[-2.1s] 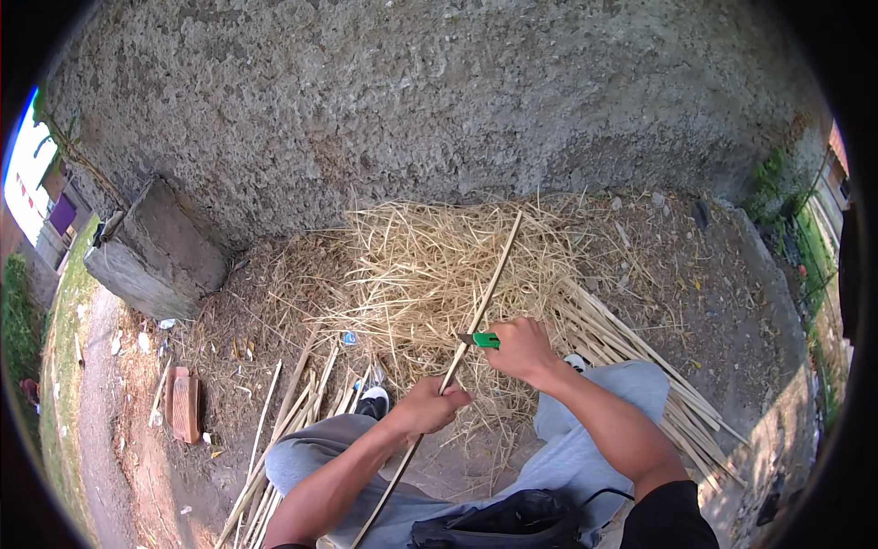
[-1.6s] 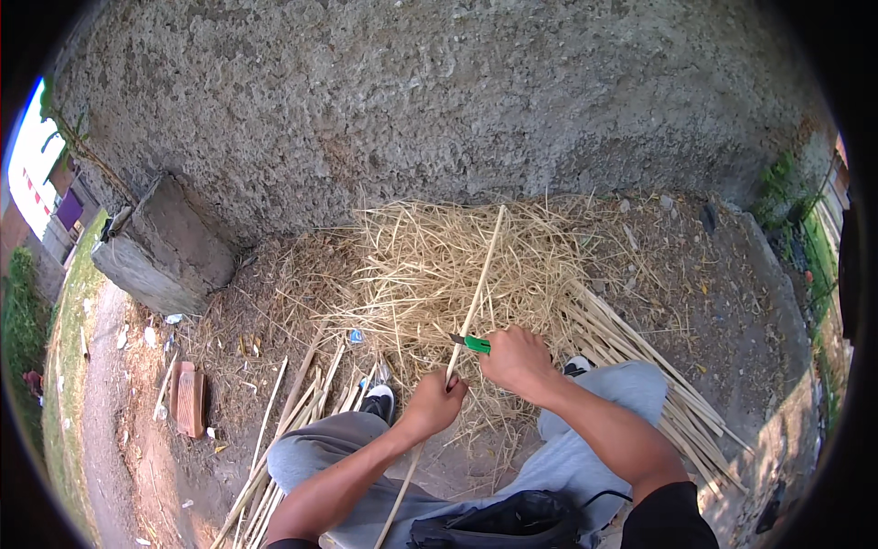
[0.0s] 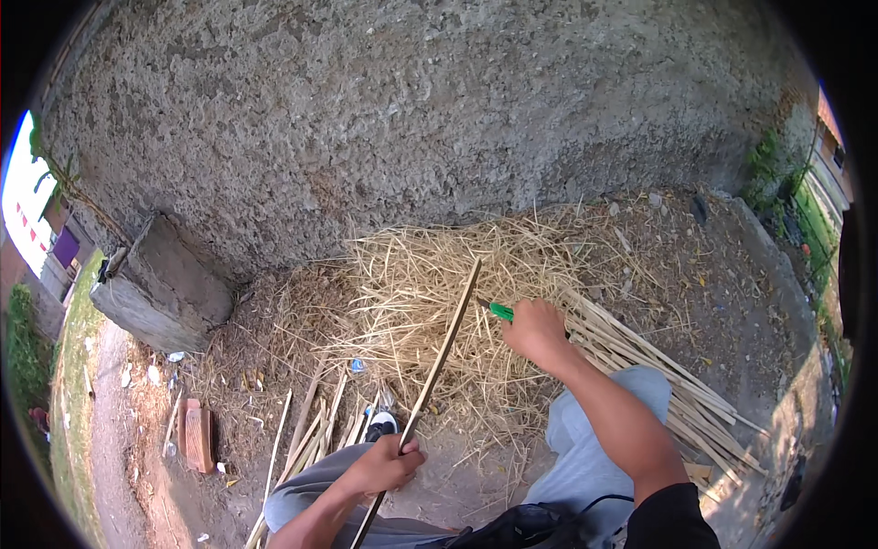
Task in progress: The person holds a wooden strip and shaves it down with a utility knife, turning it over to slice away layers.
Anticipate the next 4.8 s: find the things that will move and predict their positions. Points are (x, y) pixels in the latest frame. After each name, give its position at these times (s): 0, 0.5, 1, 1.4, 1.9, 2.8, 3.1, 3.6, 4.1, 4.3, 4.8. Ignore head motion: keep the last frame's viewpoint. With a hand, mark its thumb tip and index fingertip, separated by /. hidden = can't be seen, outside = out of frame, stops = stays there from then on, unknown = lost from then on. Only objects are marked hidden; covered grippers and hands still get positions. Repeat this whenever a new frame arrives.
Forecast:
long wooden strip: (412, 423) (446, 391) (459, 387) (458, 384) (458, 385) (453, 385) (455, 382) (458, 386) (447, 392) (446, 390) (453, 412)
green utility knife: (510, 316) (523, 314) (534, 302) (536, 299) (536, 298) (530, 305) (527, 306) (531, 300) (497, 339) (495, 341) (517, 315)
left hand: (424, 457)/(403, 461) (459, 439)/(435, 436) (473, 419)/(460, 413) (473, 419)/(458, 414) (461, 409)/(439, 393) (455, 406)/(438, 396) (454, 404)/(442, 402) (450, 394)/(462, 400) (442, 387)/(451, 409) (460, 396)/(450, 416) (451, 439)/(447, 430)
right hand: (515, 327)/(523, 329) (487, 300)/(489, 311) (498, 289)/(504, 300) (507, 277)/(508, 298) (507, 276)/(511, 296) (499, 288)/(502, 298) (497, 288)/(500, 298) (493, 289)/(498, 300) (499, 338)/(503, 337) (498, 343)/(494, 334) (510, 323)/(513, 324)

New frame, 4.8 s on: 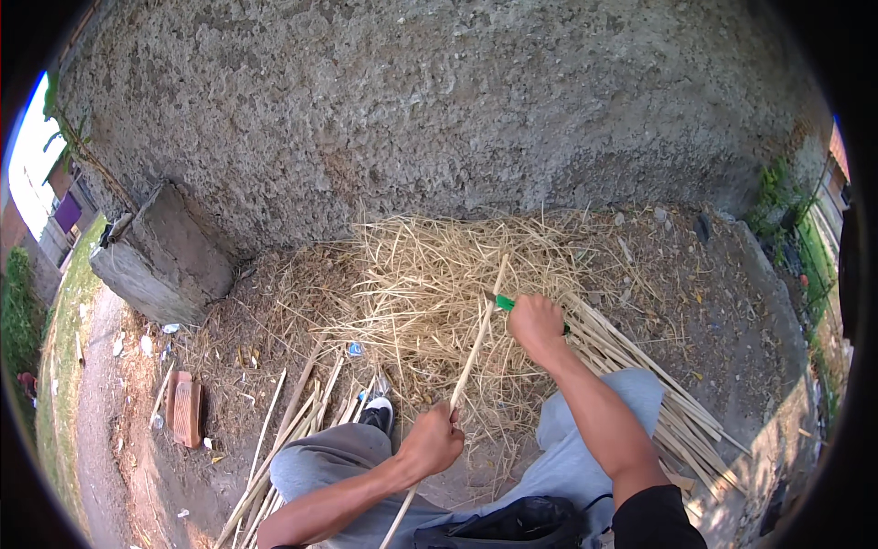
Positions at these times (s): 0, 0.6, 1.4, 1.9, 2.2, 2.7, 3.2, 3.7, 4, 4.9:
long wooden strip: (454, 399) (437, 392) (439, 427) (422, 405) (437, 397) (449, 421) (426, 402) (454, 384) (461, 373) (458, 377)
green utility knife: (521, 310) (486, 360) (529, 314) (502, 325) (493, 359) (523, 323) (528, 313) (549, 298) (555, 290) (556, 289)
left hand: (451, 426)/(447, 416) (447, 418)/(432, 412) (436, 460)/(430, 452) (433, 434)/(414, 433) (451, 418)/(433, 423) (449, 443)/(441, 443) (441, 435)/(417, 433) (457, 426)/(429, 420) (470, 400)/(463, 400) (455, 364)/(472, 365)
right hand: (515, 317)/(517, 319) (491, 365)/(493, 366) (531, 314)/(531, 315) (510, 333)/(509, 333) (496, 364)/(495, 364) (521, 325)/(523, 326) (519, 326)/(528, 328) (522, 282)/(516, 281) (528, 274)/(522, 269) (530, 272)/(524, 265)

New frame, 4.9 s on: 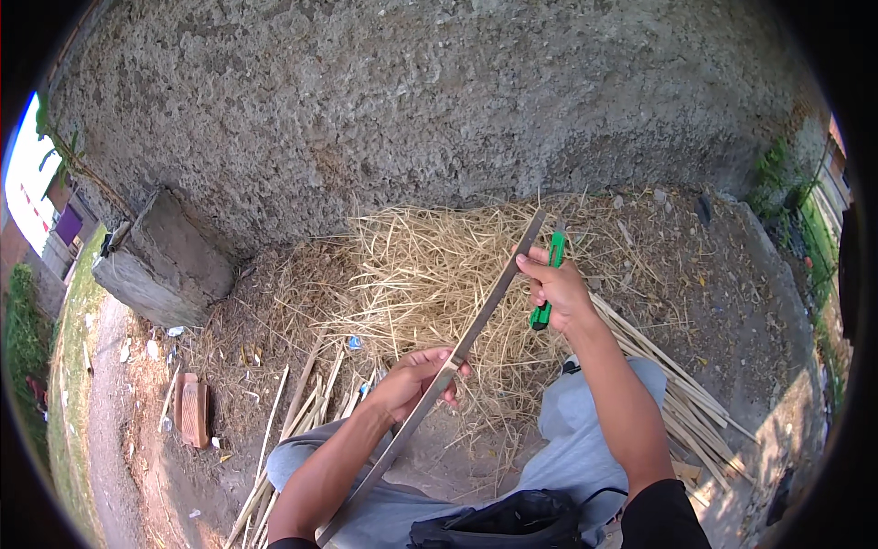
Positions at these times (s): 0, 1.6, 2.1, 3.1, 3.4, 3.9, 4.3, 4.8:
long wooden strip: (450, 368) (467, 372) (465, 379) (472, 382) (469, 374) (444, 369) (448, 373) (461, 374)
green utility knife: (549, 276) (529, 285) (529, 287) (520, 293) (520, 294) (532, 264) (516, 304) (504, 307)
left hand: (446, 355)/(464, 356) (449, 338)/(454, 352) (459, 373)/(467, 363) (420, 319)/(419, 318) (469, 361)/(476, 365) (445, 359)/(460, 380) (445, 362)/(457, 378) (452, 368)/(474, 388)
right hand: (521, 259)/(515, 252) (517, 259)/(504, 255) (515, 265)/(499, 258) (506, 272)/(490, 267) (499, 270)/(490, 271) (522, 275)/(525, 253) (495, 295)/(495, 306) (473, 309)/(477, 314)

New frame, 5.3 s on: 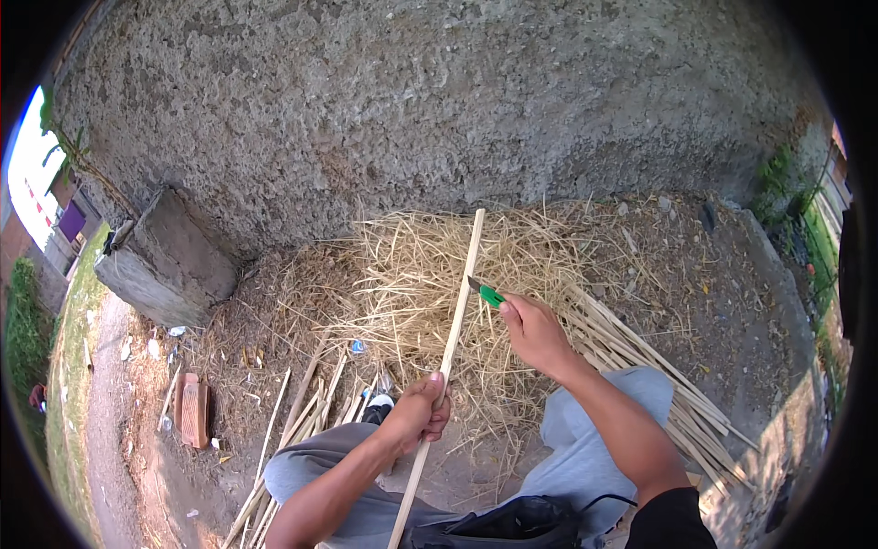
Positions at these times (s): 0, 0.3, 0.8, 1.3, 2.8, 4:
long wooden strip: (444, 373) (446, 375) (448, 379) (457, 376) (449, 374) (431, 428)
green utility knife: (501, 303) (493, 328) (501, 344) (500, 351) (494, 351) (524, 315)
left hand: (437, 373)/(450, 398) (440, 368)/(451, 392) (446, 367)/(450, 394) (455, 376)/(459, 397) (448, 372)/(450, 390) (428, 435)/(425, 449)
right hand: (504, 306)/(503, 306) (492, 337)/(498, 322) (495, 348)/(511, 341) (507, 349)/(502, 353) (491, 350)/(492, 352) (527, 310)/(527, 314)

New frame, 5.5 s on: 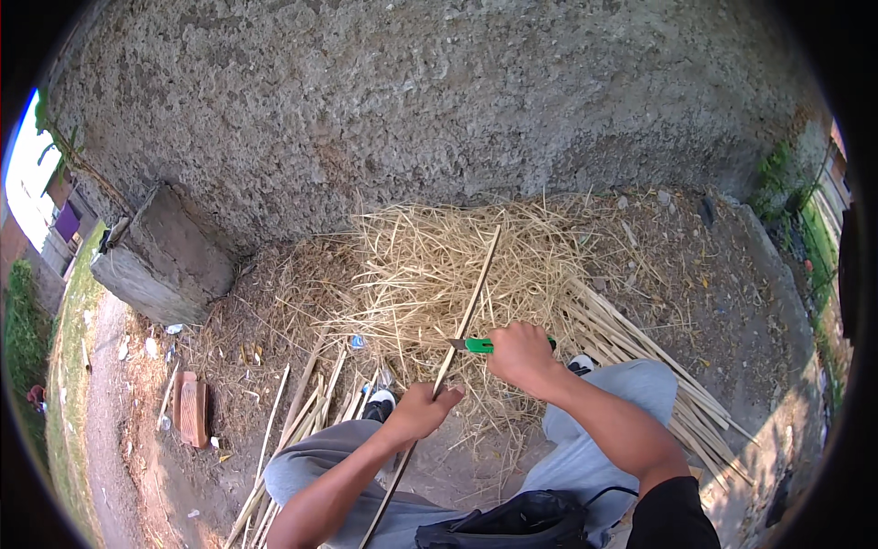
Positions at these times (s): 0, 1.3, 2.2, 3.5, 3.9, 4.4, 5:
long wooden strip: (438, 384) (414, 383) (458, 375) (459, 386) (461, 380) (453, 382) (449, 383)
green utility knife: (498, 346) (514, 306) (528, 308) (531, 311) (526, 311) (516, 311) (501, 350)
left hand: (462, 392)/(443, 411) (432, 413)/(415, 416) (476, 407)/(461, 408) (455, 366)/(467, 375) (458, 365)/(462, 377) (477, 386)/(462, 411) (470, 399)/(450, 406)
right hand: (503, 354)/(501, 352) (507, 315)/(522, 316) (491, 299)/(494, 302) (495, 298)/(496, 304) (494, 301)/(490, 304) (490, 318)/(489, 316) (497, 354)/(492, 348)

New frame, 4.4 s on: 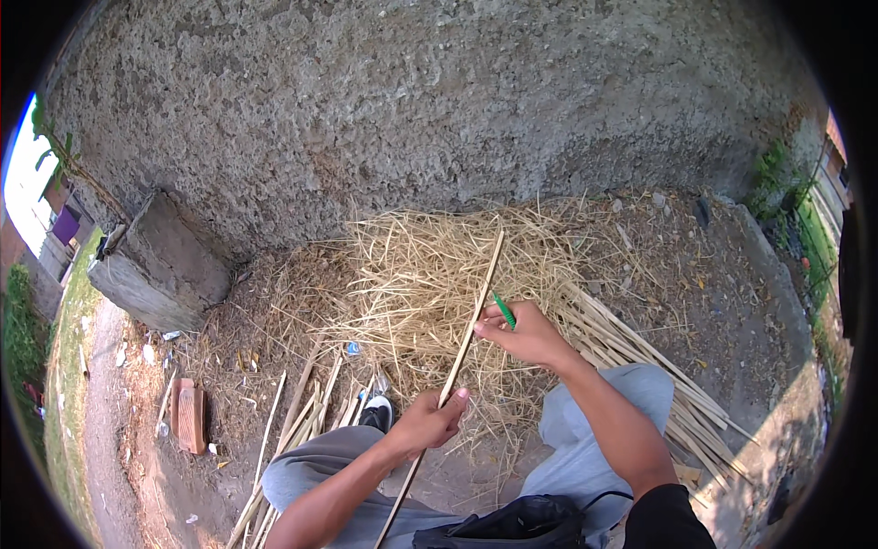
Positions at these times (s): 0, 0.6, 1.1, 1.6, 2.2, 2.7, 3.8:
long wooden strip: (447, 388) (443, 389) (453, 401) (438, 426) (389, 412) (428, 380) (523, 348)
green utility knife: (509, 317) (495, 356) (507, 317) (523, 318) (559, 316) (535, 302) (654, 249)
left hand: (470, 392)/(456, 417) (464, 405)/(445, 412) (457, 430)/(445, 424) (441, 448)/(432, 444) (398, 444)/(385, 449) (450, 408)/(430, 405) (348, 499)/(342, 487)
right hand: (483, 325)/(482, 323) (491, 360)/(486, 354) (501, 325)/(506, 327) (520, 317)/(521, 320) (556, 317)/(561, 318) (499, 311)/(509, 321) (649, 217)/(631, 222)

